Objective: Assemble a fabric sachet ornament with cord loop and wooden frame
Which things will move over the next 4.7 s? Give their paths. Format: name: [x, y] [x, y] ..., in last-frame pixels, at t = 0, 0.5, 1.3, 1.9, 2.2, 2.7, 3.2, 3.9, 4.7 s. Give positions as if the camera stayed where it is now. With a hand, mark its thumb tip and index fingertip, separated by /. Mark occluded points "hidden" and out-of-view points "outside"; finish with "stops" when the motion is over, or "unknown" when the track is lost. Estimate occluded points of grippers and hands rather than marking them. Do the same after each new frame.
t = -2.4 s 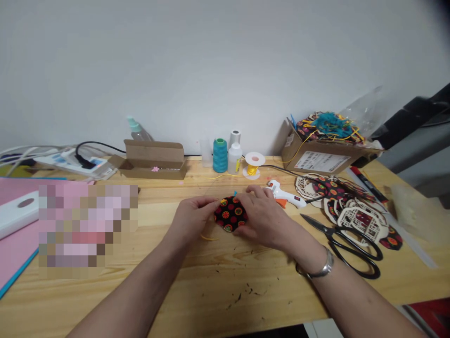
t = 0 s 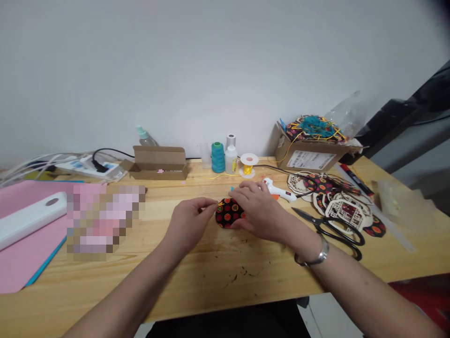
yellow cord loop: [219, 204] [214, 239] [215, 247] stops
white hot glue gun: [276, 190] [276, 190] [276, 190] [276, 190] [276, 190] [264, 190] [274, 191] [261, 215] [258, 220]
left hand: [219, 205]/[222, 206] [225, 212]/[230, 216] [228, 213]/[231, 219] stops
right hand: [231, 227]/[230, 202] [237, 220]/[240, 225] [237, 222]/[240, 226] [238, 215]/[241, 220] [252, 197]/[253, 199] [269, 194]/[273, 194] [280, 197]/[275, 194] [258, 230]/[265, 226] [253, 234]/[269, 226]

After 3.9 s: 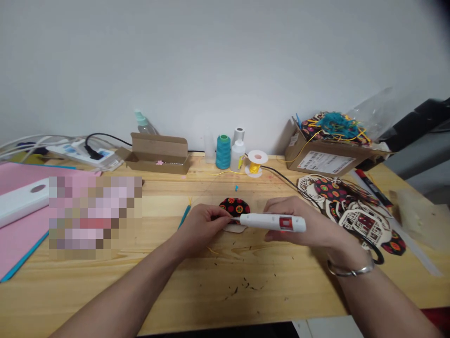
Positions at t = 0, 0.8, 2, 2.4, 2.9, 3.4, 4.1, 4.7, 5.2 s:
white hot glue gun: [271, 223] [267, 227] [264, 228] [267, 226] [267, 227] [264, 229] [269, 228] [273, 192] [247, 203]
right hand: [267, 240]/[275, 235] [260, 243]/[278, 235] [257, 244]/[275, 234] [259, 240]/[278, 234] [259, 242]/[277, 234] [258, 244]/[276, 235] [262, 244]/[280, 235] [262, 212]/[256, 206] [245, 221]/[244, 216]

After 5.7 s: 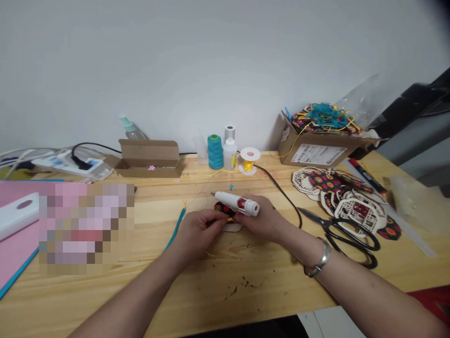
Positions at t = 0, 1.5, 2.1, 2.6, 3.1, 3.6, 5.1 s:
yellow cord loop: [212, 254] hidden hidden hidden hidden hidden [228, 233]
white hot glue gun: [237, 203] [235, 206] [231, 208] [229, 211] [229, 213] [230, 214] [250, 194]
left hand: [225, 220]/[232, 221] [224, 236]/[227, 235] [223, 238]/[228, 233] [222, 239]/[228, 230] [218, 240]/[230, 229] [213, 242]/[229, 224] [212, 238]/[227, 224]
right hand: [239, 215]/[237, 213] [238, 217]/[230, 214] [231, 221]/[228, 213] [231, 219]/[233, 215] [232, 218]/[236, 216] [234, 218]/[236, 218] [244, 205]/[250, 203]

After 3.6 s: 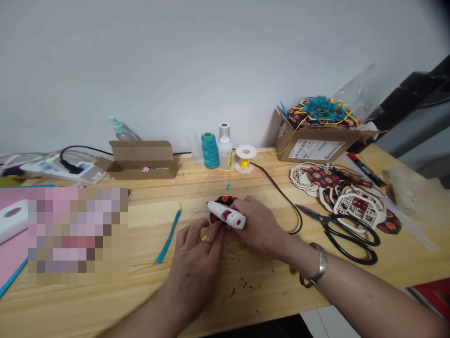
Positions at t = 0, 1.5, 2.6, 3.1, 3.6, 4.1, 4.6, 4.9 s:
black patterned fabric piece: [224, 205] [228, 213] stops
yellow cord loop: hidden [224, 234] hidden hidden hidden [203, 280] stops
white hot glue gun: [226, 214] [247, 194] [248, 194] [250, 193] [248, 195] [245, 199] [274, 223] [279, 256]
left hand: [210, 244]/[225, 225] [209, 240]/[224, 225] [210, 242]/[231, 228] [213, 240]/[231, 231] [213, 240]/[229, 235] [220, 233]/[231, 233] [212, 226]/[227, 221] [220, 229]/[228, 227]
right hand: [231, 219]/[233, 218] [241, 204]/[247, 202] [241, 203]/[247, 204] [242, 201]/[250, 204] [240, 205]/[246, 204] [240, 209]/[241, 206] [264, 231]/[274, 230] [267, 264]/[280, 255]

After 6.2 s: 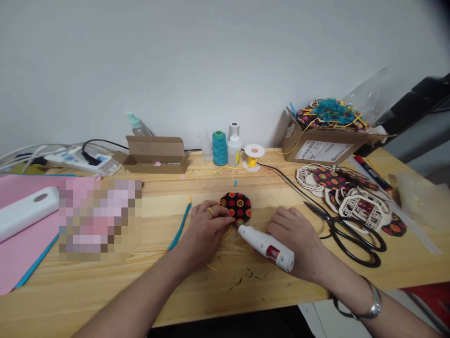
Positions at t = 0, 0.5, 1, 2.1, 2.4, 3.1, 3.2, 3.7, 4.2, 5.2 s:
white hot glue gun: [266, 246] [264, 246] [263, 250] [249, 193] [241, 202] [241, 202] [239, 204] [237, 206] stops
right hand: [267, 240]/[274, 243] [266, 240]/[272, 242] [267, 235]/[272, 242] [243, 208]/[252, 204] [238, 216]/[244, 207] [237, 214]/[244, 207] [237, 214]/[243, 208] stops

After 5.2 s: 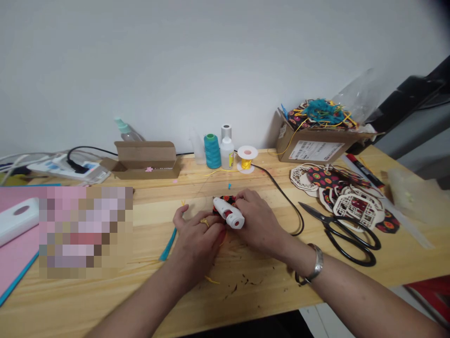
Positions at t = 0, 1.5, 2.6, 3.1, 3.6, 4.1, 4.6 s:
yellow cord loop: [212, 280] [222, 270] stops
white hot glue gun: [229, 212] [228, 214] [252, 192] [255, 199] [255, 197] [248, 185] [248, 185]
teal tassel: [170, 242] [170, 242] [178, 215] [180, 212] [160, 211] [169, 205] [220, 181]
left hand: [223, 227]/[228, 231] [222, 234]/[230, 228] [187, 211]/[175, 217] [179, 212]/[179, 218] [162, 201]/[164, 205] [169, 198]/[170, 197] [197, 204]/[198, 204]
right hand: [231, 217]/[235, 214] [235, 216]/[235, 213] [256, 197]/[257, 196] [268, 209]/[262, 199] [271, 203]/[259, 187] [223, 212]/[215, 212] [241, 170]/[240, 174]

